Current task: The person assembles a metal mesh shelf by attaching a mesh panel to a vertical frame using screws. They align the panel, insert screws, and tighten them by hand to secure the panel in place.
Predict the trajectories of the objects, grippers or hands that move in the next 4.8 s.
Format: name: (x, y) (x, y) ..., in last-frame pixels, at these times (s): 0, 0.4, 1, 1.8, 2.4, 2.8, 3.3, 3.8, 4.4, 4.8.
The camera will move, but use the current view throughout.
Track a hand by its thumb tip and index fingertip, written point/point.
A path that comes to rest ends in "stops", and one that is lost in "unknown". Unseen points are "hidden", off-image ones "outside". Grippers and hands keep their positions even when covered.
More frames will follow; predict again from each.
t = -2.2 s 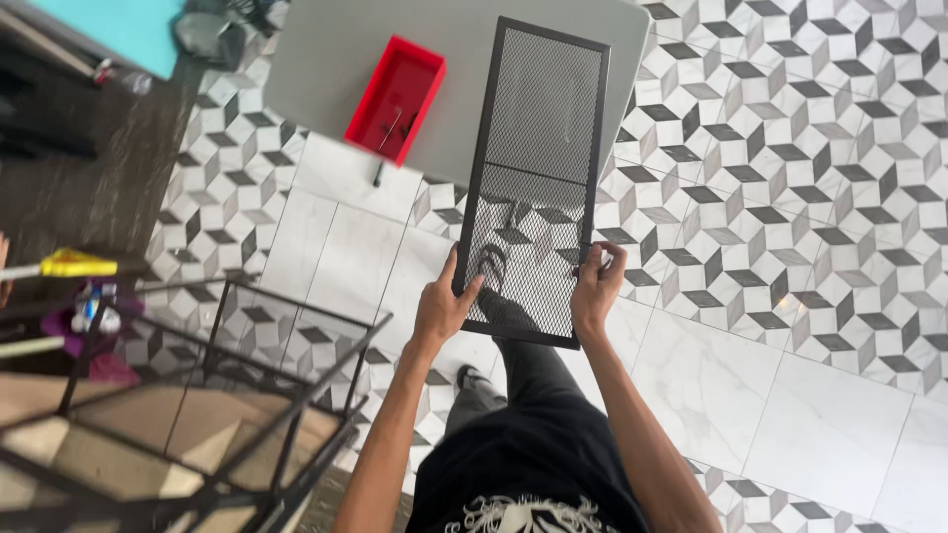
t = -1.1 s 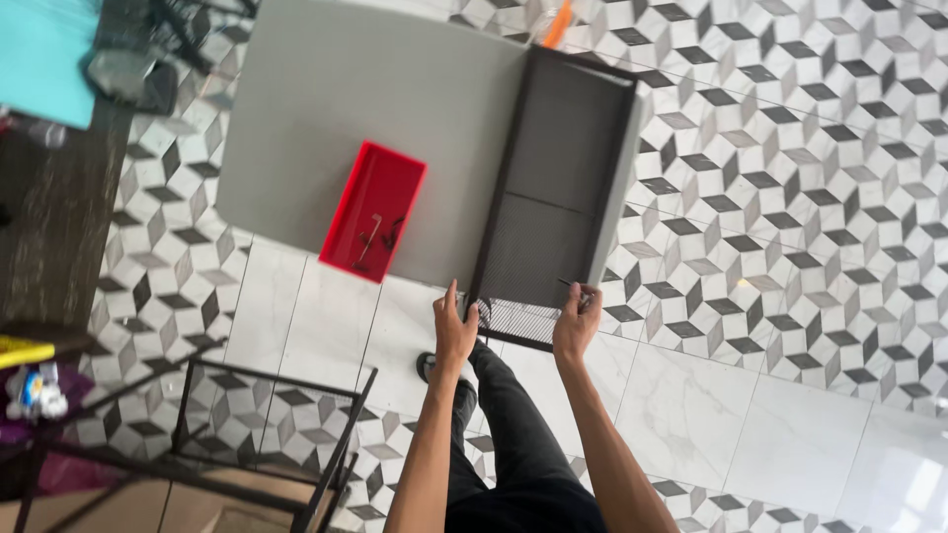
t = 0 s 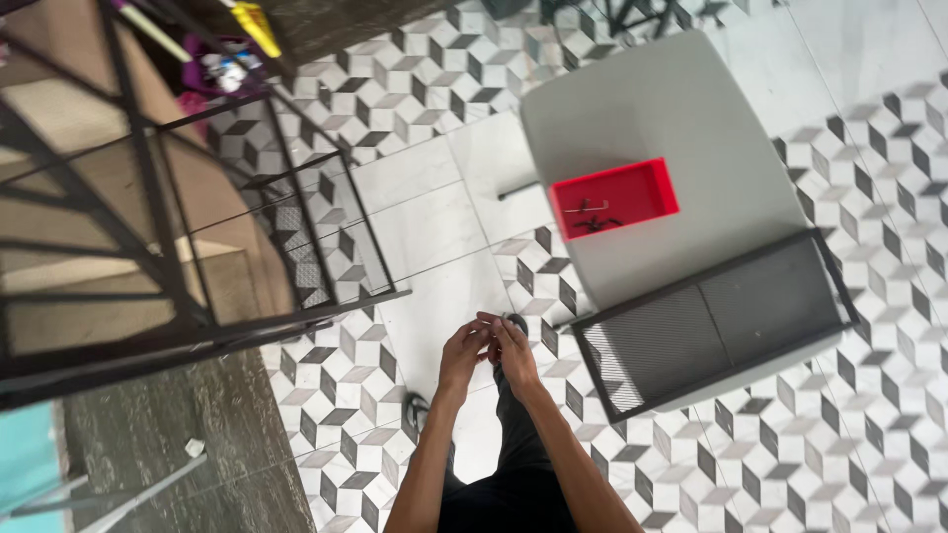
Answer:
silver hex key: (493, 326) (399, 342) (284, 295) (279, 277) (288, 281) (286, 277) (292, 284) (270, 294) (243, 307) (236, 317)
small black screw: hidden (388, 336) (288, 290) (284, 274) (289, 277) (286, 274) (288, 272) (256, 271) (267, 271) (273, 271)
left hand: (482, 332)/(487, 328) (374, 347)/(375, 334) (228, 281)/(250, 269) (244, 260)/(278, 259) (235, 263)/(273, 261) (236, 263)/(274, 259) (236, 263)/(270, 259) (232, 268)/(264, 261) (208, 306)/(219, 305) (205, 302)/(212, 301)
right hand: (496, 322)/(476, 318) (386, 343)/(375, 341) (280, 295)/(279, 297) (273, 280)/(273, 285) (285, 280)/(284, 285) (282, 281)/(281, 287) (285, 284)/(283, 286) (237, 305)/(228, 294) (253, 299)/(254, 289) (261, 296)/(247, 297)

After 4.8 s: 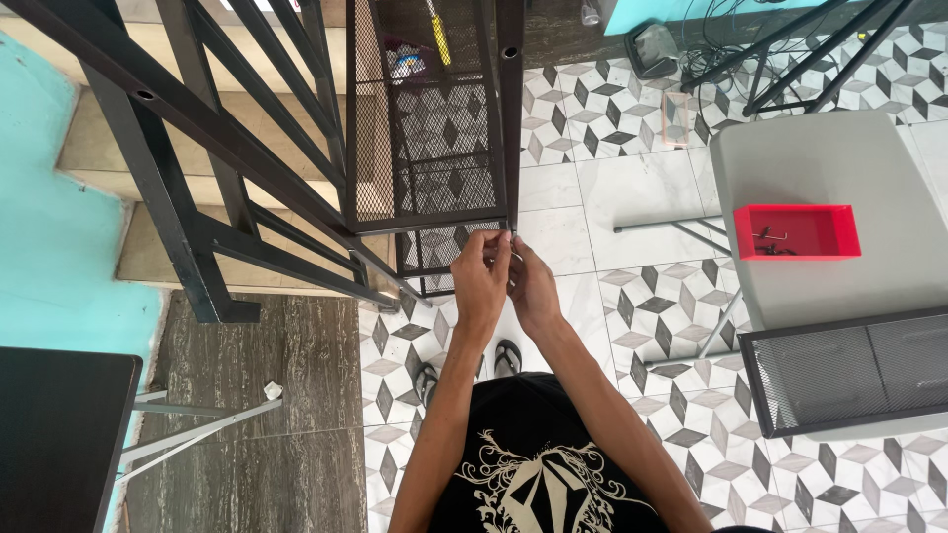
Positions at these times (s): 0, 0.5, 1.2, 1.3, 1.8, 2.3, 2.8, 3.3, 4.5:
silver hex key: (508, 258) (493, 243) (491, 256) (487, 249) (500, 251) (503, 253) (496, 259) (513, 248) (519, 253)
left hand: (509, 235)/(506, 237) (485, 242)/(488, 247) (492, 250)/(485, 251) (489, 250)/(484, 245) (494, 239)/(495, 246) (488, 238)/(499, 240) (505, 239)/(517, 244) (506, 232)/(522, 249) (517, 237)/(519, 242)
right hand: (522, 246)/(502, 247) (509, 237)/(504, 253) (501, 248)/(491, 249) (502, 252)/(493, 248) (512, 251)/(506, 256) (497, 234)/(504, 236) (496, 245)/(497, 241) (505, 245)/(516, 248) (521, 254)/(519, 247)

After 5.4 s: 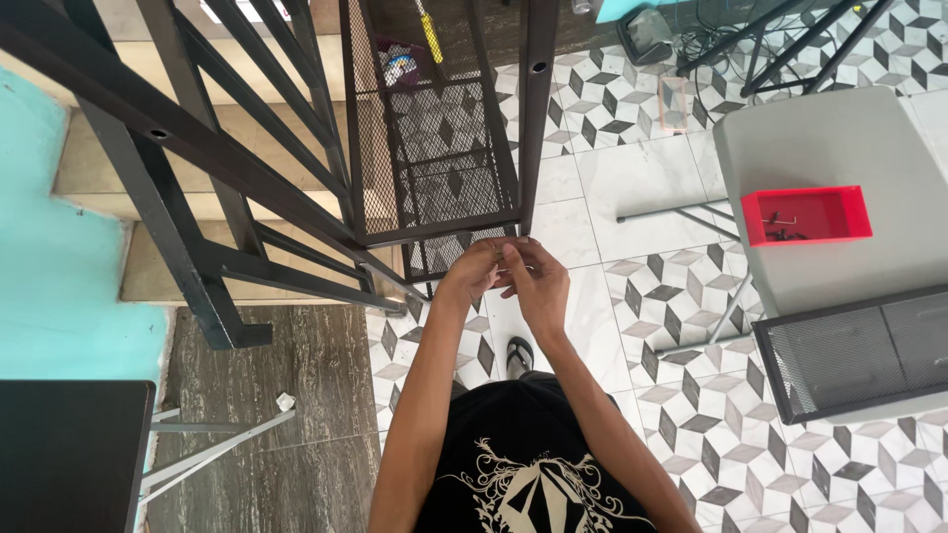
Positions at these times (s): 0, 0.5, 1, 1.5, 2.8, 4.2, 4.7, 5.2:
silver hex key: (504, 259) (516, 251) (522, 261) (536, 251) (413, 247) (416, 226) (397, 232) (400, 231)
left hand: (513, 247)/(526, 246) (508, 238)/(530, 253) (523, 250)/(527, 255) (518, 248)/(528, 252) (397, 231)/(399, 225) (395, 229)/(394, 222) (397, 225)/(398, 222) (404, 230)/(404, 224)
right hand: (503, 248)/(506, 243) (510, 256)/(503, 262) (521, 267)/(527, 259) (545, 245)/(543, 248) (419, 228)/(419, 231) (415, 225)/(412, 227) (397, 222)/(401, 228) (394, 225)/(403, 227)

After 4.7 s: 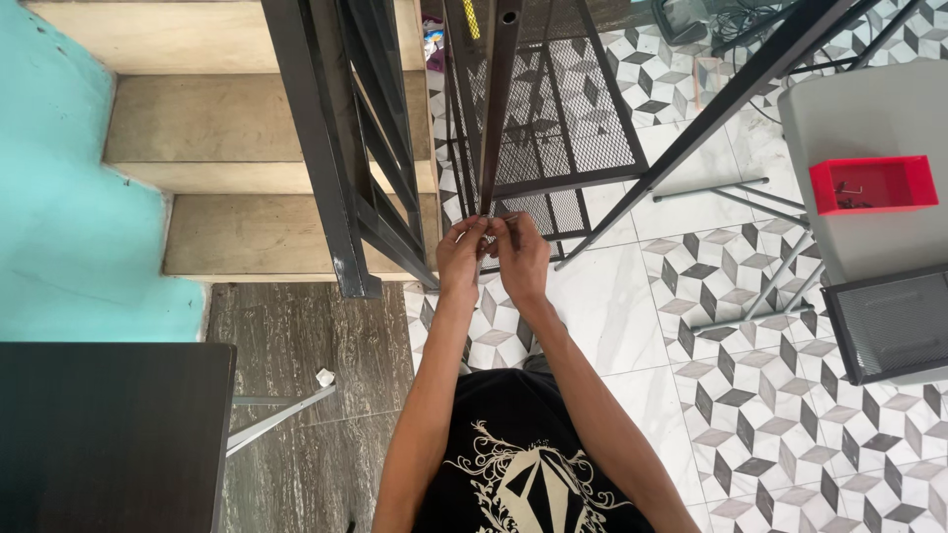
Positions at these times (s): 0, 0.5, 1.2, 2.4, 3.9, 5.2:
right hand: (499, 220)/(498, 225) (499, 223)/(506, 225) (516, 226)/(493, 244) (479, 239)/(474, 240) (493, 232)/(493, 235) (488, 240)/(489, 245)

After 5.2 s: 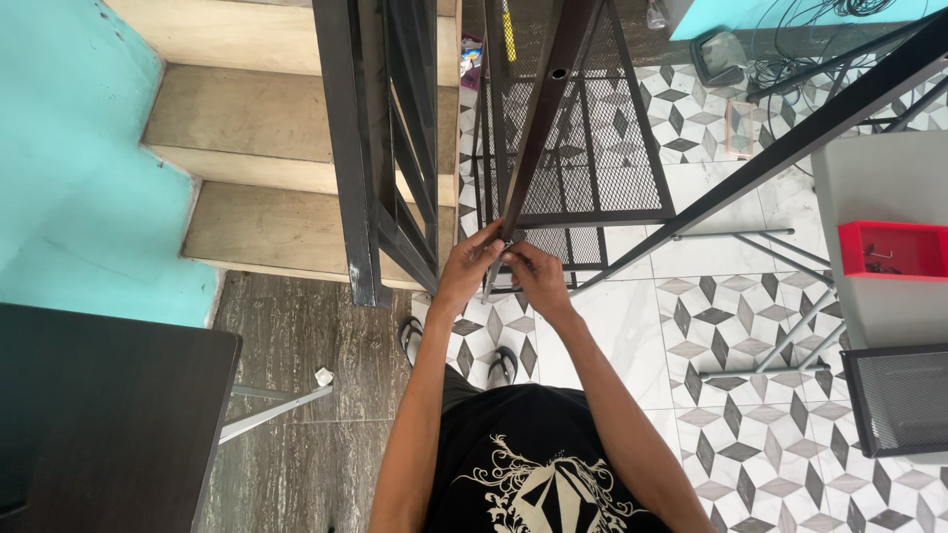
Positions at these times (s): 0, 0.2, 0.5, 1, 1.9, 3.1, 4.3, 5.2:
silver hex key: (510, 249) (512, 247) (506, 251) (507, 253) (513, 245) (486, 258) (491, 250) (509, 259)
left hand: (502, 245)/(503, 222) (503, 245)/(503, 221) (500, 244)/(503, 220) (504, 245)/(505, 221) (504, 243)/(504, 222) (504, 245)/(501, 242) (475, 241)/(480, 246) (506, 249)/(499, 254)
right hand: (506, 257)/(506, 262) (514, 250)/(509, 262) (504, 259)/(496, 266) (507, 259)/(505, 266) (509, 250)/(516, 257) (505, 241)/(509, 242) (498, 258)/(489, 256) (516, 271)/(507, 253)

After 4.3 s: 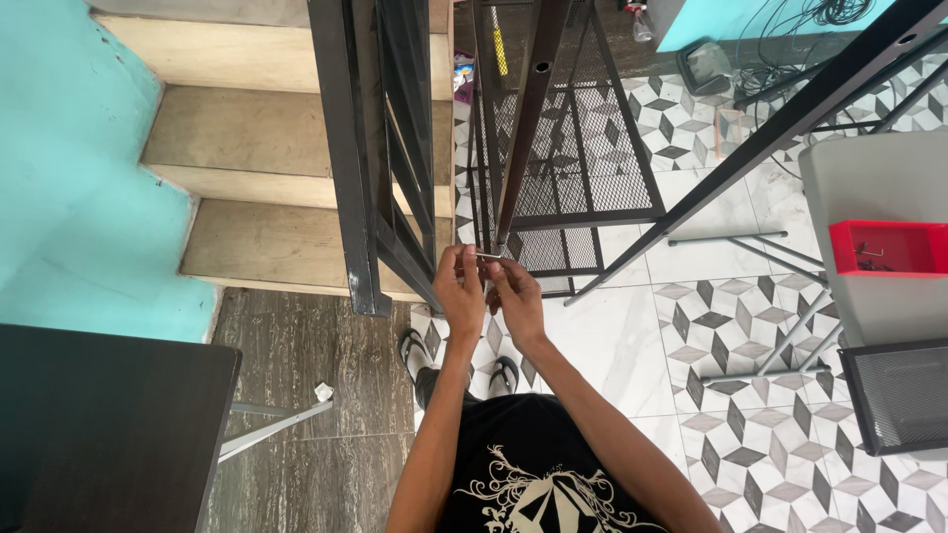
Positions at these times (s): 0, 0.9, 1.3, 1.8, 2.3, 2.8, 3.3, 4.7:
silver hex key: (487, 256) (505, 263) (513, 266) (501, 277) (481, 281) (504, 268) (513, 264) (536, 268)
small black screw: (501, 247) hidden hidden hidden hidden hidden (525, 257) (533, 243)
left hand: (471, 248)/(475, 252) (502, 254)/(495, 259) (504, 252)/(509, 258) (493, 256)/(501, 259) (480, 267)/(494, 258) (508, 260)/(509, 256) (510, 255)/(501, 261) (517, 220)/(527, 224)
right hand: (494, 264)/(486, 262) (513, 275)/(504, 258) (518, 263)/(520, 270) (505, 255)/(509, 252) (486, 279)/(483, 259) (505, 269)/(509, 259) (518, 266)/(502, 265) (552, 261)/(550, 260)

